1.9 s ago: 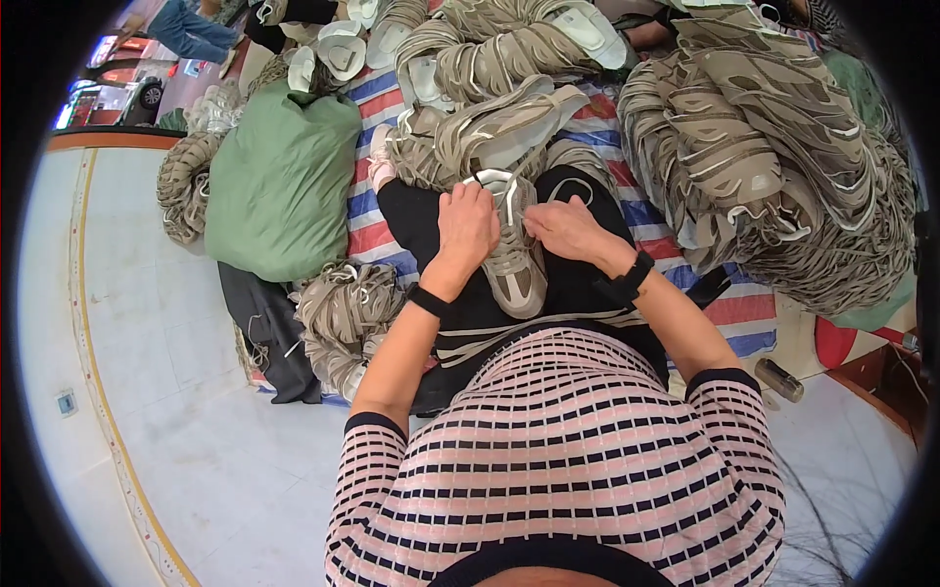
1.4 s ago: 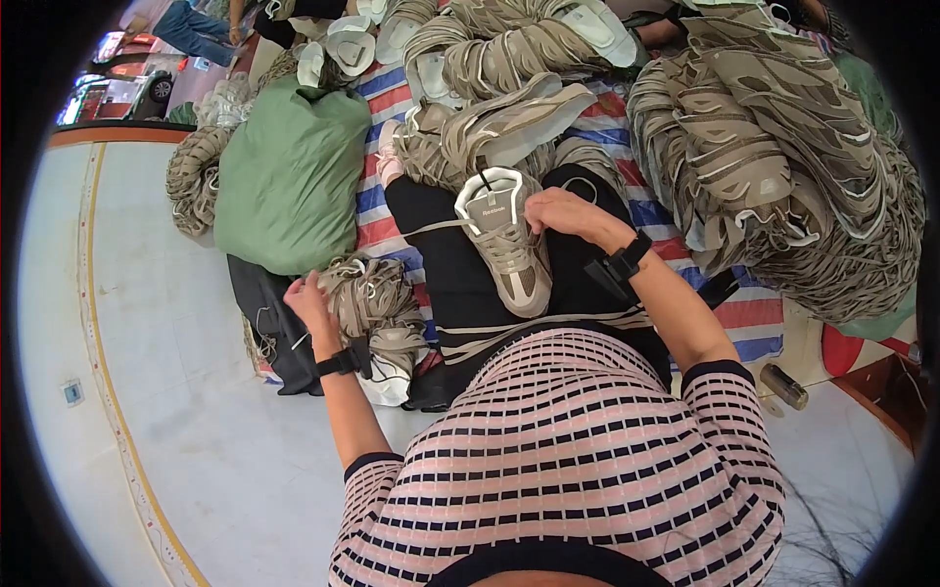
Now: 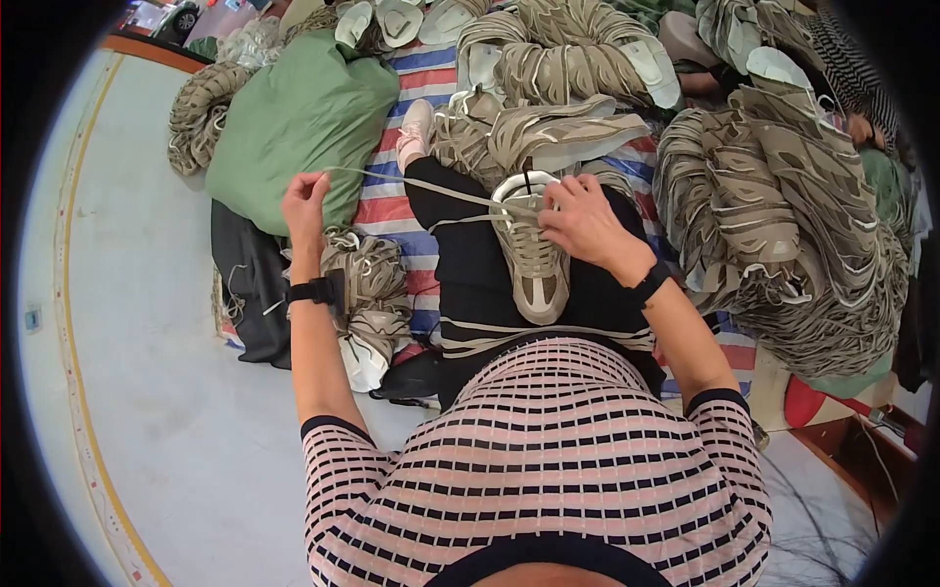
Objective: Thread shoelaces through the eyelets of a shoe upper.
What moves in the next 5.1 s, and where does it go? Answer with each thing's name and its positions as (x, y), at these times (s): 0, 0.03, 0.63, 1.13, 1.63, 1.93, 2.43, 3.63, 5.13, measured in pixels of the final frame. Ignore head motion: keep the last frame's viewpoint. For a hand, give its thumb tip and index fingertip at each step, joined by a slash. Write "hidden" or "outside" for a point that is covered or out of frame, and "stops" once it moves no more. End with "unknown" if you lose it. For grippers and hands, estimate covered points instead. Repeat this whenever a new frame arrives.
beige shoelace: (485, 205) (486, 204) (460, 207) (527, 220) (547, 229) (533, 234) (533, 244) (547, 229) (532, 233)
left hand: (322, 178)/(320, 179) (324, 175)/(322, 176) (314, 157)/(321, 160) (370, 248)/(378, 243) (473, 219)/(479, 222) (493, 226)/(491, 230) (503, 229)/(497, 229) (528, 211)/(525, 200) (504, 200)/(500, 198)
right hand: (549, 232)/(547, 221) (547, 233)/(547, 224) (485, 228)/(488, 223) (649, 220)/(634, 210) (706, 189)/(697, 183) (548, 184)/(541, 183) (524, 216)/(511, 214) (584, 203)/(583, 212) (550, 221)/(559, 233)

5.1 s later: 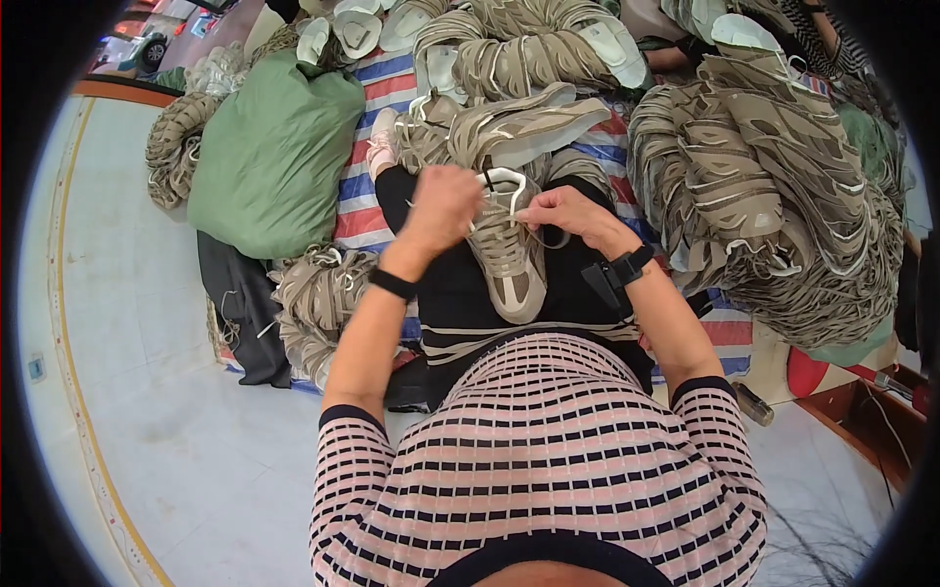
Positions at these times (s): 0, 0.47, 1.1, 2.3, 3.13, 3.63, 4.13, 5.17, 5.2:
beige shoe upper: (508, 247) (505, 248) (507, 248) (513, 265) (491, 299) (491, 299) (491, 299) hidden hidden
beige shoe upper: hidden hidden hidden hidden (533, 244) (537, 253) (532, 222) (525, 258) (524, 257)
left hand: (471, 202)/(466, 200) (383, 242)/(370, 220) (472, 218)/(467, 205) (507, 136)/(481, 108) (511, 196)/(457, 175) (518, 193)/(475, 177) (513, 169)/(471, 162) (496, 248)/(487, 203) (496, 249)/(486, 205)
right hand: (519, 217)/(530, 229) (527, 239)/(518, 223) (524, 215)/(522, 213) (563, 250)/(532, 222) (570, 138)/(557, 127) (540, 212)/(510, 198) (560, 279)/(570, 270) (587, 77)/(574, 77) (585, 74)/(572, 74)

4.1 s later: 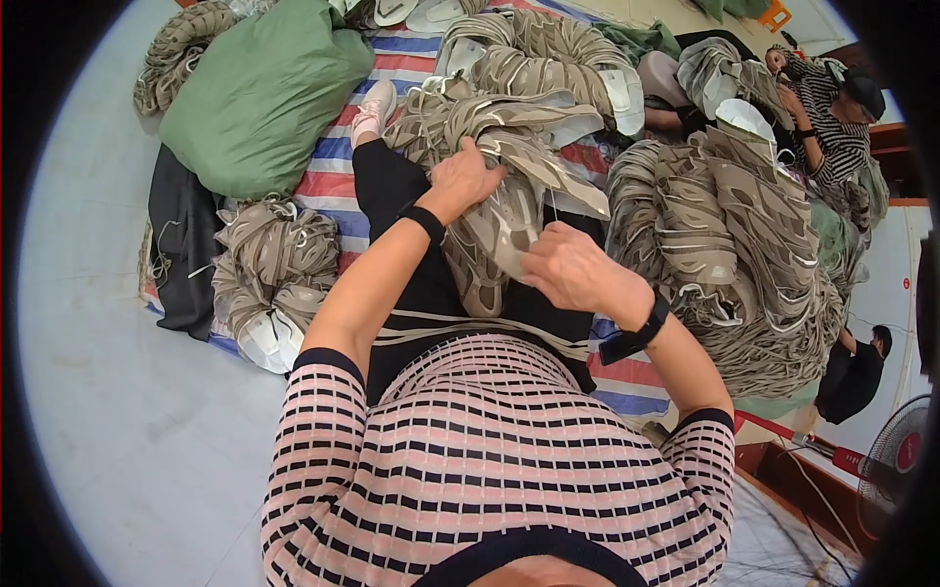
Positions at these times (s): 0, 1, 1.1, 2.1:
beige shoe upper: (513, 223) (494, 256) (493, 255) (480, 256)
left hand: (505, 171)/(466, 154) (469, 240)/(473, 195) (468, 241)/(472, 196) (480, 213)/(455, 188)
right hand: (532, 280)/(542, 274) (596, 113)/(584, 110) (595, 111)/(583, 107) (496, 192)/(508, 202)

